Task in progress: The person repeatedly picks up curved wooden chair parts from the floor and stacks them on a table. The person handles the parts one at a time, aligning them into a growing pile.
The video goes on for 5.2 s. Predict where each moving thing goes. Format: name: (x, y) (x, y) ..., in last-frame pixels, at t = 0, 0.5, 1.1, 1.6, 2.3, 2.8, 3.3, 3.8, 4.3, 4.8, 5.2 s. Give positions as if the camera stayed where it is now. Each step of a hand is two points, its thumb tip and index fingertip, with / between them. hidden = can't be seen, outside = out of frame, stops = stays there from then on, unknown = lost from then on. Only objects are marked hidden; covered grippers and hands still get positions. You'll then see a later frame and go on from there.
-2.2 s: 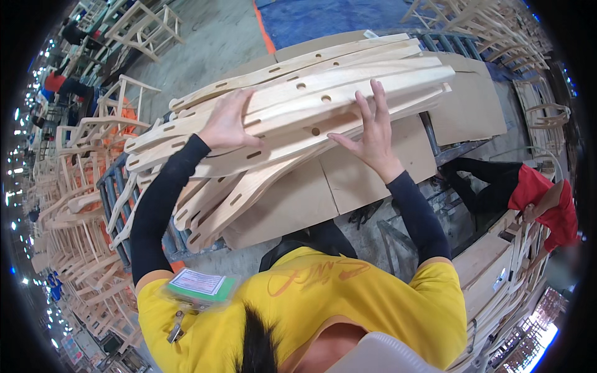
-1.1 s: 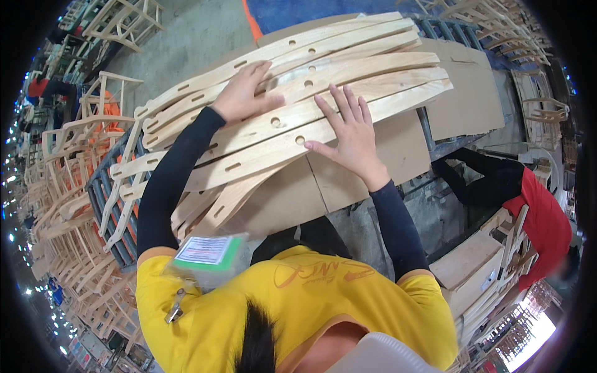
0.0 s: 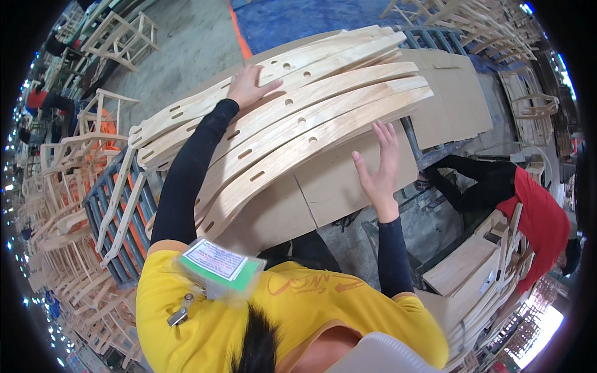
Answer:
pair of curved slotted wooden chair legs: (261, 84) (258, 82) (246, 92) (247, 89) (246, 86) (212, 96) hidden hidden hidden hidden hidden
left hand: (279, 85)/(259, 70) (160, 121)/(149, 113) (134, 137)/(135, 136) (133, 130)/(133, 130) (145, 123)/(142, 121) (139, 264)/(136, 263) (276, 313)/(281, 312) (208, 322)/(212, 320) (222, 327)/(225, 325) (205, 343)/(209, 341) (199, 332)/(203, 330)
right hand: (356, 153)/(377, 126) (390, 35)/(399, 27) (403, 36)/(406, 37) (401, 39)/(410, 30) (310, 42)/(326, 48) (267, 43)/(271, 31) (130, 275)/(123, 271) (138, 319)/(136, 318) (155, 349)/(156, 350) (173, 345)/(174, 344) (186, 327)/(187, 324)

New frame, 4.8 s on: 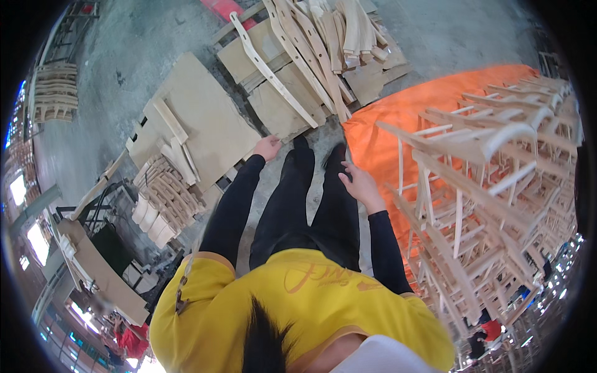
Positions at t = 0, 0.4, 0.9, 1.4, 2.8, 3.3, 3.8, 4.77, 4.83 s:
bundle of curved wooden chair legs: (300, 56) (300, 56) (313, 71) (313, 79) (263, 72) (270, 88) (241, 116) (151, 265) (150, 276)
long curved tan wooden chair leg: (322, 58) (322, 58) (328, 69) (324, 70) (306, 52) (257, 59) (257, 59) hidden hidden
left hand: (281, 144)/(278, 140) (315, 118)/(309, 117) (330, 109)/(319, 106) (329, 101)/(321, 105) (300, 131)/(309, 134) (302, 144)/(296, 152) (320, 187)/(300, 196) (230, 315)/(216, 322) (225, 321)/(212, 328)
right hand: (341, 175)/(345, 162) (345, 117)/(348, 112) (331, 100)/(339, 99) (329, 99)/(331, 103) (343, 109)/(349, 109) (287, 86)/(283, 97) (277, 122)/(271, 132) (172, 318)/(146, 297) (173, 328)/(149, 310)

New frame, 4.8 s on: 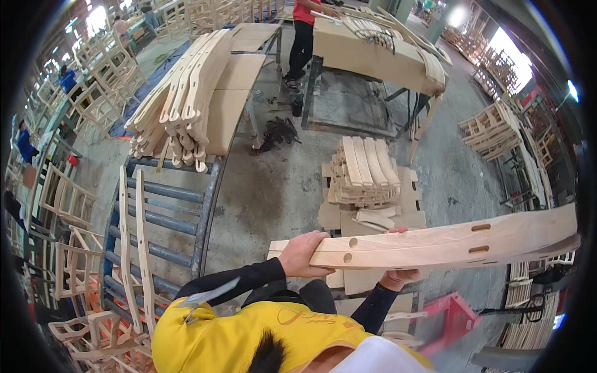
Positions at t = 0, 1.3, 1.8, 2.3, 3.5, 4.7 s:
bundle of curved wooden chair legs: (420, 248) (228, 48) (199, 71) (195, 68) (186, 73) (193, 64)
left hand: (331, 269)/(330, 238) (244, 63)/(244, 62) (210, 70)/(218, 72) (204, 60)/(210, 62) (200, 53)/(203, 55) (183, 73)/(176, 75)
right hand: (415, 274)/(422, 227) (249, 51)/(244, 43) (214, 58)/(205, 59) (204, 56)/(195, 67) (195, 62)/(186, 61) (207, 66)/(192, 62)

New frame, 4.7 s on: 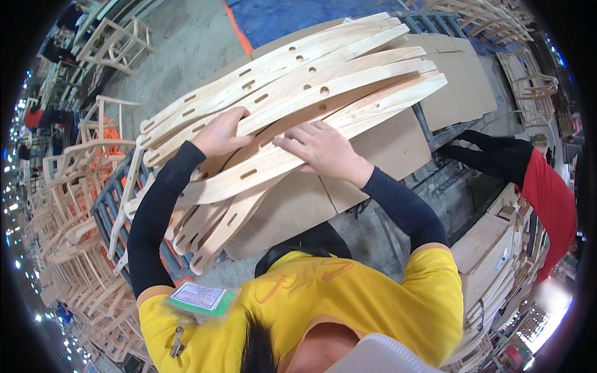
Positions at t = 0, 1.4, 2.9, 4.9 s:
bundle of curved wooden chair legs: (289, 126) (288, 152) (269, 78) hidden
left hand: (253, 135)/(247, 112) (266, 185)/(261, 149) (267, 81)/(254, 69) (264, 314)/(266, 313)
right hand: (302, 168)/(279, 140) (299, 166)/(284, 128) unknown

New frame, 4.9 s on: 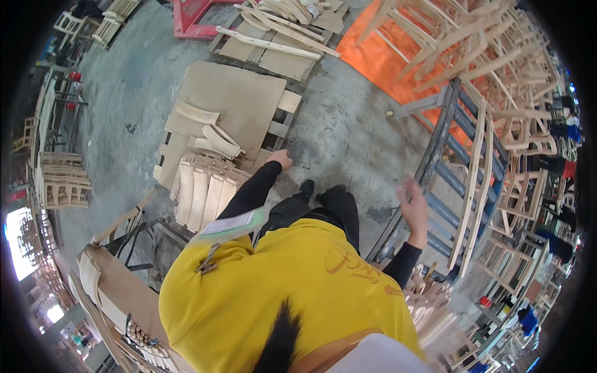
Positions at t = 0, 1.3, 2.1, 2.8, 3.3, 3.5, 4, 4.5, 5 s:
pale curved slotted wooden chair leg: (268, 44) (268, 44) (268, 44) (264, 35) (282, 7) (313, 23) (241, 87) (395, 266) (361, 333)
left hand: (291, 160)/(287, 155) (307, 51)/(303, 55) (304, 62)/(300, 69) (292, 43)/(290, 47) (360, 50)/(350, 57) (366, 49)/(356, 52) (364, 103)/(357, 122) (392, 209)/(391, 248) (377, 314)/(373, 339)
right hand: (401, 189)/(410, 177) (361, 38)/(358, 36) (363, 47)/(361, 46) (358, 52)/(356, 49) (300, 14)/(303, 28) (274, 3)/(277, 11) (254, 78)/(245, 86) (381, 224)/(373, 242) (343, 346)/(347, 363)

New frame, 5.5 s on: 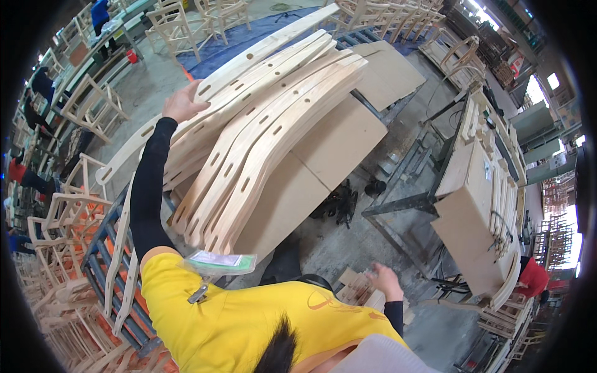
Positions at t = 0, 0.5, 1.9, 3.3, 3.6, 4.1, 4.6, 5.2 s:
left hand: (208, 104)/(201, 80) (229, 89)/(220, 78) (358, 195)/(364, 190) (333, 329)/(335, 326) (343, 363)/(345, 358) (364, 368)/(366, 364) outside outside
right hand: (367, 274)/(373, 264) (366, 264)/(369, 258) (326, 312)/(326, 313) (231, 341)/(230, 339) (245, 371)/(244, 367) outside outside outside

